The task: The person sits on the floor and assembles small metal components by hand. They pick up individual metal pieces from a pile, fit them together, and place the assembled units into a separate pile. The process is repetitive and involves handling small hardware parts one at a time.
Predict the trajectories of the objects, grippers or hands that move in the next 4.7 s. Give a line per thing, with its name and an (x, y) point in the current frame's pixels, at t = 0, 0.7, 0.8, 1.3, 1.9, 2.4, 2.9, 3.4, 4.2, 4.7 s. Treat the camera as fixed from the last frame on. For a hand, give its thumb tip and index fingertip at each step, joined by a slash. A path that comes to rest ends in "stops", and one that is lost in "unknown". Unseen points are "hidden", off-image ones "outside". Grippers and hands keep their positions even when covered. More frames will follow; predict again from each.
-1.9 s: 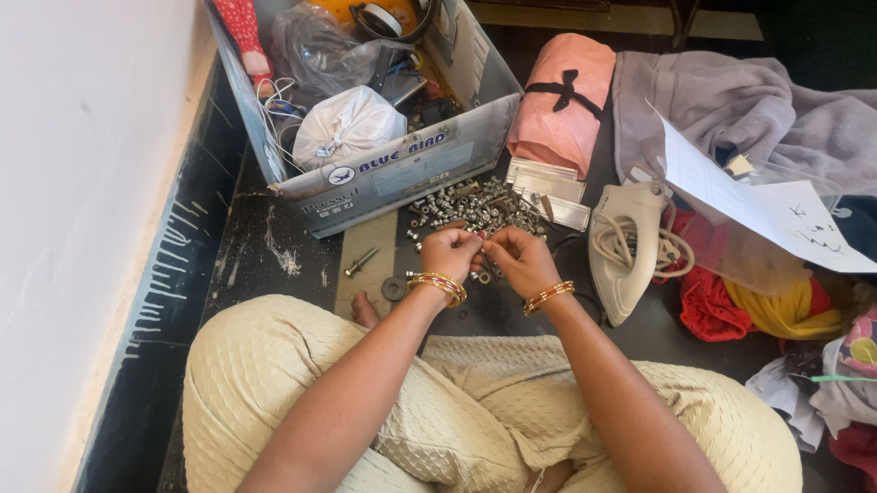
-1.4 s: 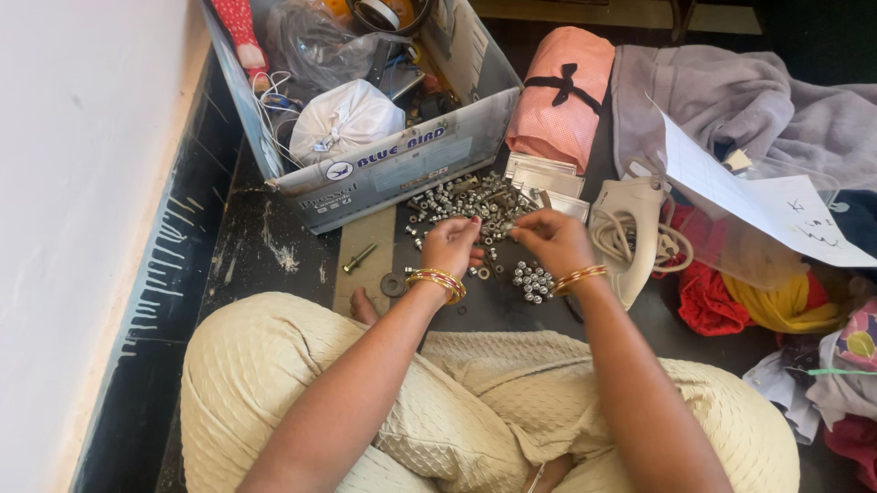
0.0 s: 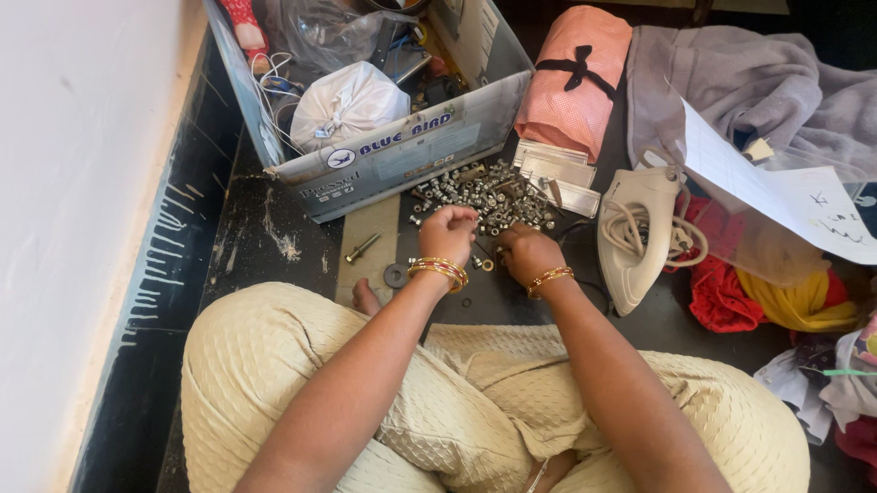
small silver bolt with nut: (476, 219) (496, 220) (495, 221) (502, 223) (495, 222) (496, 226) (497, 229) (496, 228) (496, 232) (549, 228)
left hand: (472, 219)/(476, 216) (490, 221)/(493, 215) (492, 222)/(494, 216) (495, 223)/(498, 217) (490, 221)/(494, 216) (489, 225)/(493, 218) (489, 227)/(493, 221) (490, 227)/(494, 222) (490, 230)/(492, 226) (487, 224)/(479, 225)
right hand: (506, 254)/(501, 245) (502, 226)/(505, 209) (501, 229)/(499, 210) (512, 213)/(508, 223) (506, 225)/(506, 220) (506, 229)/(510, 218) (503, 235)/(505, 222) (501, 232)/(502, 228) (500, 239)/(500, 226) (550, 234)/(554, 225)

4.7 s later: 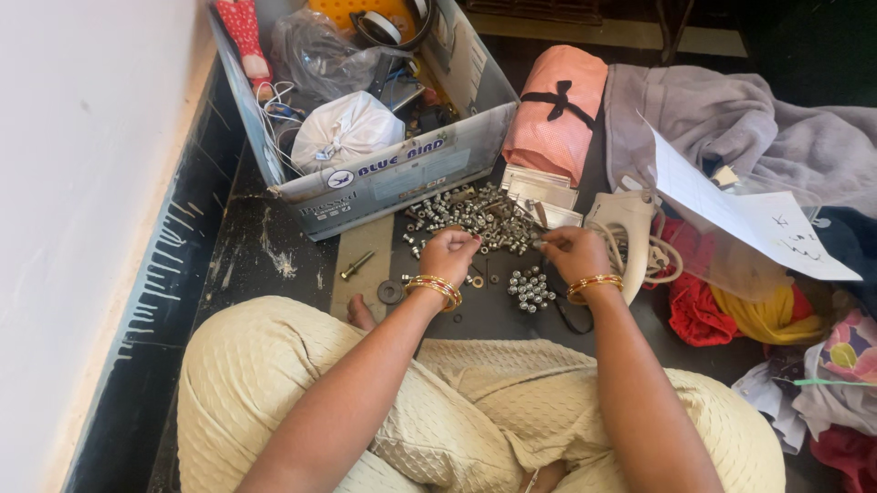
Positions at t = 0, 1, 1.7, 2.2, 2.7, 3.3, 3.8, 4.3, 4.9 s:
small silver bolt: hidden hidden (480, 250) (482, 247) (479, 246) (480, 244) (480, 240) (482, 244) (496, 292)
left hand: (480, 239)/(472, 240) (462, 216)/(457, 221) (477, 252)/(479, 247) (480, 250)/(480, 246) (479, 246)/(473, 236) (480, 241)/(473, 240) (480, 240)/(472, 239) (483, 245)/(475, 243) (496, 292)/(490, 288)
right hand: (540, 249)/(544, 240) (471, 280)/(475, 276) (488, 247)/(487, 247) (493, 243)/(490, 244) (538, 246)/(539, 237) (531, 242)/(535, 233) (535, 260)/(527, 255) (734, 142)/(741, 108) outside

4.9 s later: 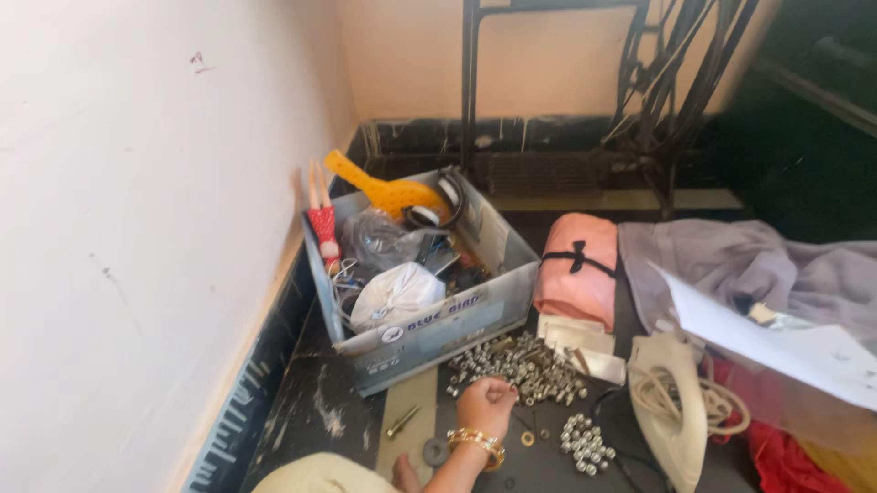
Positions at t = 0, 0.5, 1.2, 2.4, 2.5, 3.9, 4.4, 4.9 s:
small silver bolt: (514, 392) (502, 385) (485, 352) (503, 357) (501, 354) (503, 344) stops
left hand: (514, 391)/(508, 388) (500, 388)/(493, 385) (484, 351)/(479, 349) (500, 368)/(499, 354) (500, 361)/(501, 352) (500, 348)/(496, 345) stops
right hand: (669, 153)/(659, 137) (725, 125)/(700, 117) (740, 249)/(700, 244) (518, 358)/(514, 352) (511, 359)/(508, 354) (515, 351)/(510, 339) (512, 337)/(512, 356) (514, 338)/(514, 355)

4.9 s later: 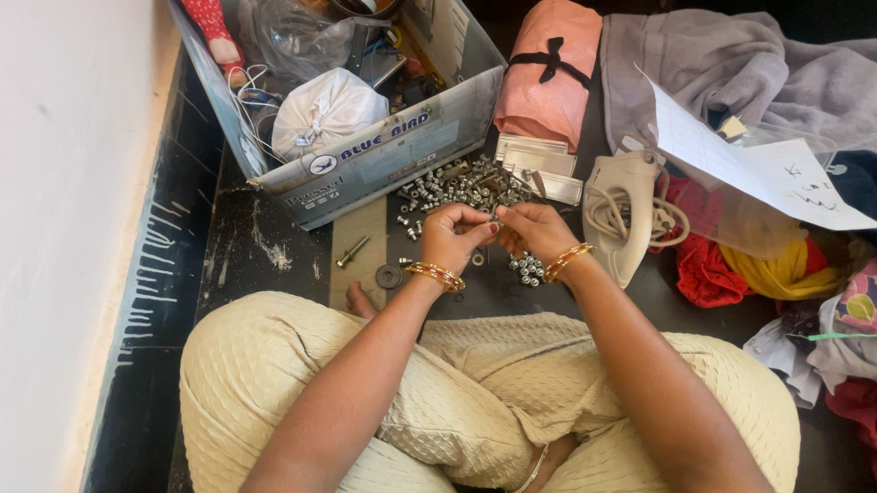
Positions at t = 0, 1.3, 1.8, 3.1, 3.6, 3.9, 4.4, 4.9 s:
left hand: (492, 225)/(487, 222) (486, 218)/(485, 218) (485, 214)/(484, 219) (486, 210)/(483, 227) stops
right hand: (502, 210)/(501, 229) (504, 219)/(497, 210) (503, 217)/(499, 215) (496, 216)/(498, 229) (495, 217)/(495, 231) (495, 230)/(496, 216) (493, 218)/(494, 220) (493, 216)/(497, 223)

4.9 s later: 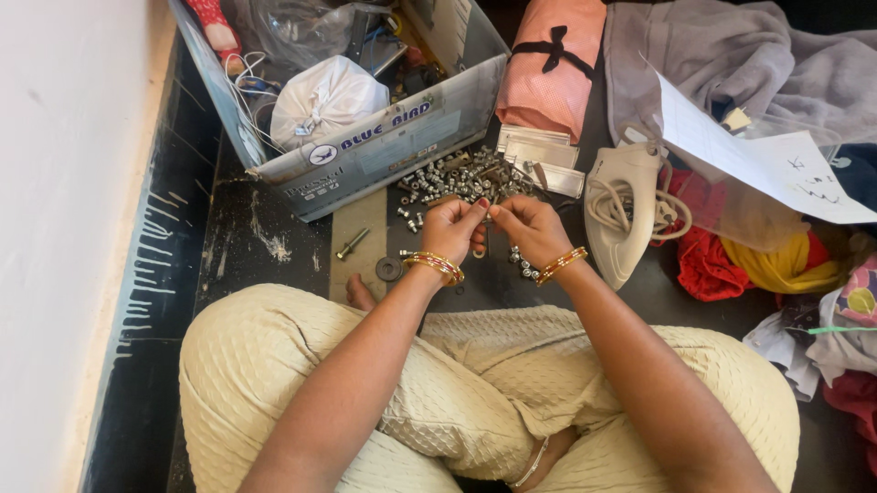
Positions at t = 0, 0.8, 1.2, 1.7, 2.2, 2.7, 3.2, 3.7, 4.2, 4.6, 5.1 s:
small silver bolt: (488, 212) (489, 211) (489, 209) (489, 209) (487, 213) (548, 224) (539, 235) hidden hidden hidden hidden
left hand: (484, 202)/(478, 224) (483, 201)/(479, 224) (484, 199)/(479, 224) (484, 199)/(480, 223) (480, 196)/(482, 224) (463, 191)/(473, 212) (463, 193)/(472, 214) (428, 178)/(440, 195) (437, 179)/(449, 198) (435, 178)/(447, 197) (426, 186)/(438, 203)
right hand: (493, 213)/(497, 220) (495, 212)/(496, 217) (494, 210)/(495, 215) (493, 211)/(493, 211) (491, 222)/(492, 212) (551, 226)/(552, 221) (548, 233)/(539, 230) (518, 272)/(515, 241) (513, 277)/(514, 254) (556, 267)/(565, 243) (567, 301)/(577, 260)

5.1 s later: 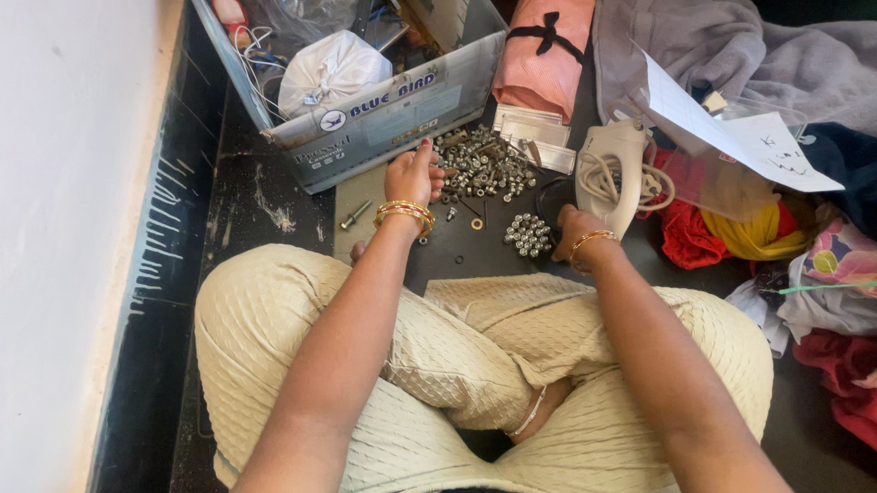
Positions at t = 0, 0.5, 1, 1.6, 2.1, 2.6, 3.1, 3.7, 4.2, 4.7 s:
small silver bolt: hidden hidden hidden (472, 186) (455, 178) (463, 185) (474, 187) (485, 185) stops
small silver nut: hidden hidden hidden hidden hidden (481, 204) (483, 185) (491, 185) stops
left hand: (426, 142)/(436, 161) (437, 157)/(432, 169) (470, 178)/(460, 190) (472, 187)/(468, 189) (454, 181)/(454, 177) (463, 183)/(461, 186) (472, 189)/(472, 180) (481, 189)/(478, 181) stops
right hand: (556, 261)/(565, 223) (575, 257)/(590, 248) (544, 212)/(543, 206) (508, 192)/(507, 188) (490, 218)/(483, 200) (480, 219)/(481, 212) (488, 193)/(485, 182) (496, 170)/(491, 195) (497, 173)/(495, 194) (495, 179)/(492, 198)

